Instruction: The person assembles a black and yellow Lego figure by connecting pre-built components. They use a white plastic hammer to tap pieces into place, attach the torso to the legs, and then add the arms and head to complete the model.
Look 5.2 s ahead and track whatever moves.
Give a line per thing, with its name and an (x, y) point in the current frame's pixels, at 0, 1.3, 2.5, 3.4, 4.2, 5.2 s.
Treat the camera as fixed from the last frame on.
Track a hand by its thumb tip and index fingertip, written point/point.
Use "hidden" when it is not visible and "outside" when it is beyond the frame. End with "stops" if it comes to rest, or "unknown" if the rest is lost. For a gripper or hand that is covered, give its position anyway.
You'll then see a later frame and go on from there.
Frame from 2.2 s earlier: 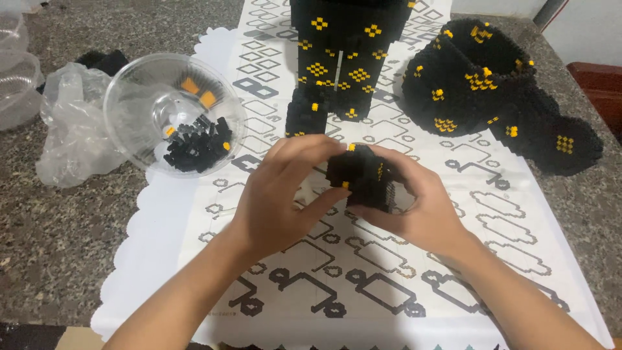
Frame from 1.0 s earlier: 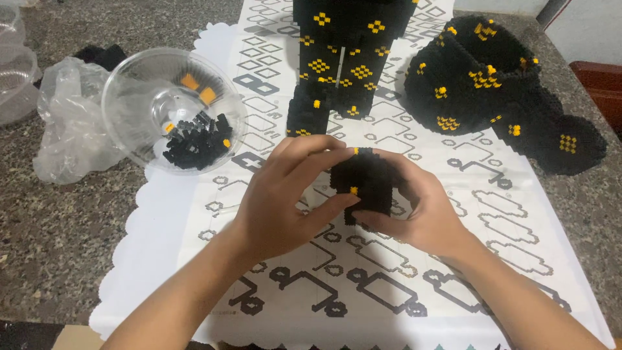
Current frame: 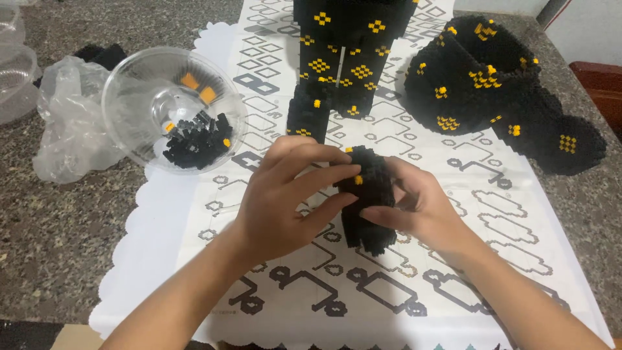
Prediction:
left hand: (351, 191)/(355, 169) (347, 186)/(352, 175) (316, 164)/(322, 156) (342, 184)/(345, 175) (338, 184)/(349, 173) (341, 181)/(347, 168)
right hand: (364, 212)/(358, 176) (363, 212)/(360, 188) (365, 215)/(354, 177) (367, 216)/(359, 173) (365, 209)/(358, 169) (363, 201)/(359, 161)

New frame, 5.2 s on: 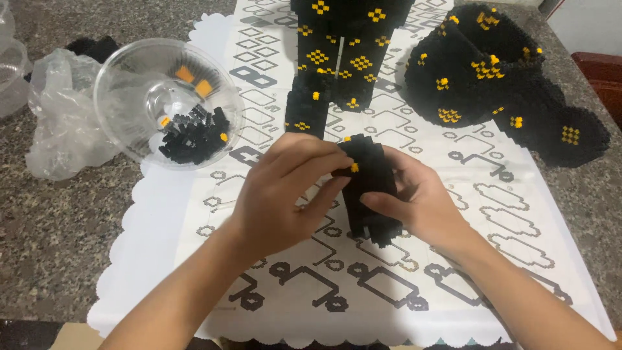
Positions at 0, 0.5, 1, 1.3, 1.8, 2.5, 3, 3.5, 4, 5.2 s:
black and yellow brick arm piece: (370, 190) (371, 199) (387, 178) (391, 174) (390, 174) (390, 186) (396, 183) (394, 181) (398, 176) (403, 166)
small white plastic hammer: hidden hidden hidden hidden (344, 115) (383, 133) (380, 135) (391, 121) (394, 136) (383, 101)
left hand: (341, 175)/(347, 161) (350, 187)/(354, 172) (320, 177)/(323, 172) (306, 194)/(306, 207) (332, 131)/(347, 128) (371, 142)/(378, 156) (367, 143)/(360, 167) (373, 135)/(376, 165) (376, 156)/(384, 155) (373, 116)/(371, 165)
right hand: (364, 195)/(359, 155) (361, 214)/(374, 156) (378, 191)/(399, 138) (379, 184)/(403, 133) (375, 182)/(395, 131) (373, 197)/(385, 144) (387, 188)/(386, 111) (371, 201)/(380, 119) (367, 208)/(387, 116) (369, 189)/(389, 134)

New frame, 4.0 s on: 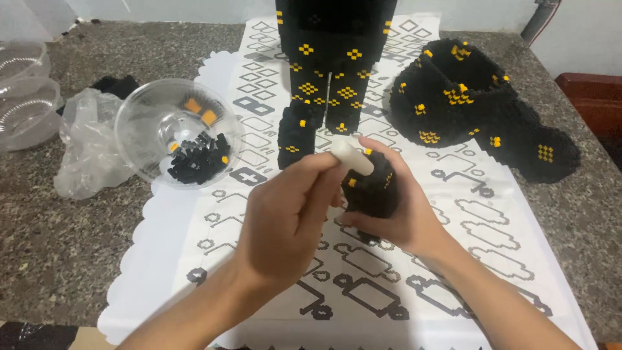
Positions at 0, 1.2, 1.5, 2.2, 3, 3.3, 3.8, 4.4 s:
black and yellow brick arm piece: (370, 192) (377, 184) (374, 181) (381, 177) (382, 178) (378, 176) (373, 182) (375, 181)
small white plastic hammer: (349, 158) (341, 131) (348, 150) (353, 144) (368, 159) (361, 154) (354, 166) (351, 131)
left hand: (334, 175)/(344, 174) (330, 143)/(336, 182) (338, 162)/(333, 179) (345, 154)/(346, 193) (364, 171)/(358, 186) (355, 160)/(349, 185) (373, 196)/(348, 194) (342, 144)/(354, 138)
right hand: (343, 221)/(359, 141) (347, 204)/(364, 156) (346, 207)/(367, 151) (353, 195)/(379, 148) (361, 194)/(383, 141) (358, 190)/(382, 140) (355, 211)/(373, 139) (347, 200)/(366, 168)

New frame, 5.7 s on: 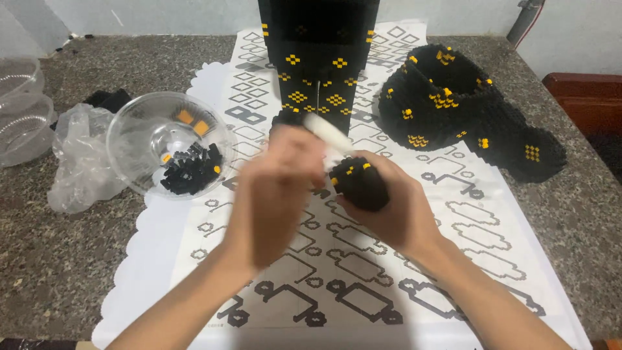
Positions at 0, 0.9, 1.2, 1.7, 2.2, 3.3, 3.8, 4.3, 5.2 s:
black and yellow brick arm piece: (361, 184) (363, 183) (363, 184) (367, 200) (373, 178) (376, 172) (367, 170) (366, 170) (370, 165)
black and yellow brick arm piece: (287, 121) (287, 121) (287, 121) (287, 121) (287, 121) (287, 121) (287, 121) (286, 153) (271, 148)
small white plastic hammer: (326, 135) (339, 150) (350, 158) (332, 147) (350, 132) (300, 218) stops
left hand: (307, 158)/(319, 186) (337, 159)/(339, 178) (364, 192)/(349, 172) (344, 171)/(347, 161) (342, 143)/(346, 104) (300, 220)/(303, 202) (308, 164)/(264, 102) (314, 165)/(285, 122) (295, 156)/(259, 116)
right hand: (345, 201)/(354, 158) (341, 202)/(362, 148) (345, 203)/(362, 146) (349, 209)/(340, 191) (347, 191)/(365, 160) (356, 171)/(373, 151) (354, 172)/(359, 150) (355, 174)/(364, 146) (357, 174)/(369, 142)

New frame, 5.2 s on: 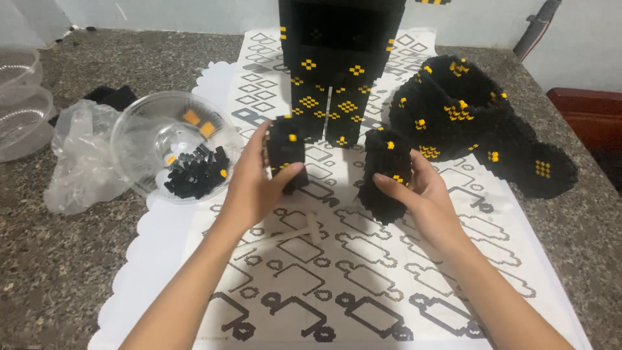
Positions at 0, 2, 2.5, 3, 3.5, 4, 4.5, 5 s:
black and yellow brick arm piece: (386, 174) (423, 41) (422, 39) (425, 37) (425, 38) (423, 39) (420, 49) (425, 38)
right hand: (374, 183)/(385, 150) (409, 28)/outside (408, 19)/outside (413, 13)/outside (410, 20)/outside (391, 40)/(421, 2) (391, 38)/(418, 10) (394, 20)/outside

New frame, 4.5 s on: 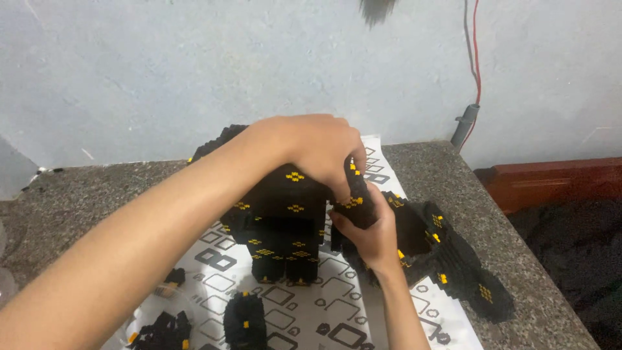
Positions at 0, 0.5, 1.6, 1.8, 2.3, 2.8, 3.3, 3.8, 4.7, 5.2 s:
black and yellow brick arm piece: (354, 219) (355, 220) (352, 227) (344, 241) (298, 264) (282, 276) (280, 267) (224, 282) (204, 266) (195, 275)
black and yellow brick figure body with legs: (282, 214) (282, 214) (279, 218) (281, 219) (288, 210) (276, 213) (279, 202) (251, 220) (244, 230) (238, 233)
left hand: (349, 204)/(359, 178) (346, 205)/(360, 184) (344, 202)/(351, 169) (323, 217)/(352, 188) (275, 228)/(318, 233) (229, 231)/(298, 233) (306, 292)/(233, 233) (216, 297)/(187, 234) (216, 269)/(192, 247) (207, 269)/(186, 265)
right hand: (326, 214)/(348, 181) (324, 209)/(349, 172) (341, 228)/(344, 187) (344, 252)/(337, 202) (319, 291)/(300, 255) (312, 278)/(309, 266) (313, 221)/(319, 195) (264, 246)/(286, 208) (140, 230)/(178, 232) (146, 230)/(187, 238)

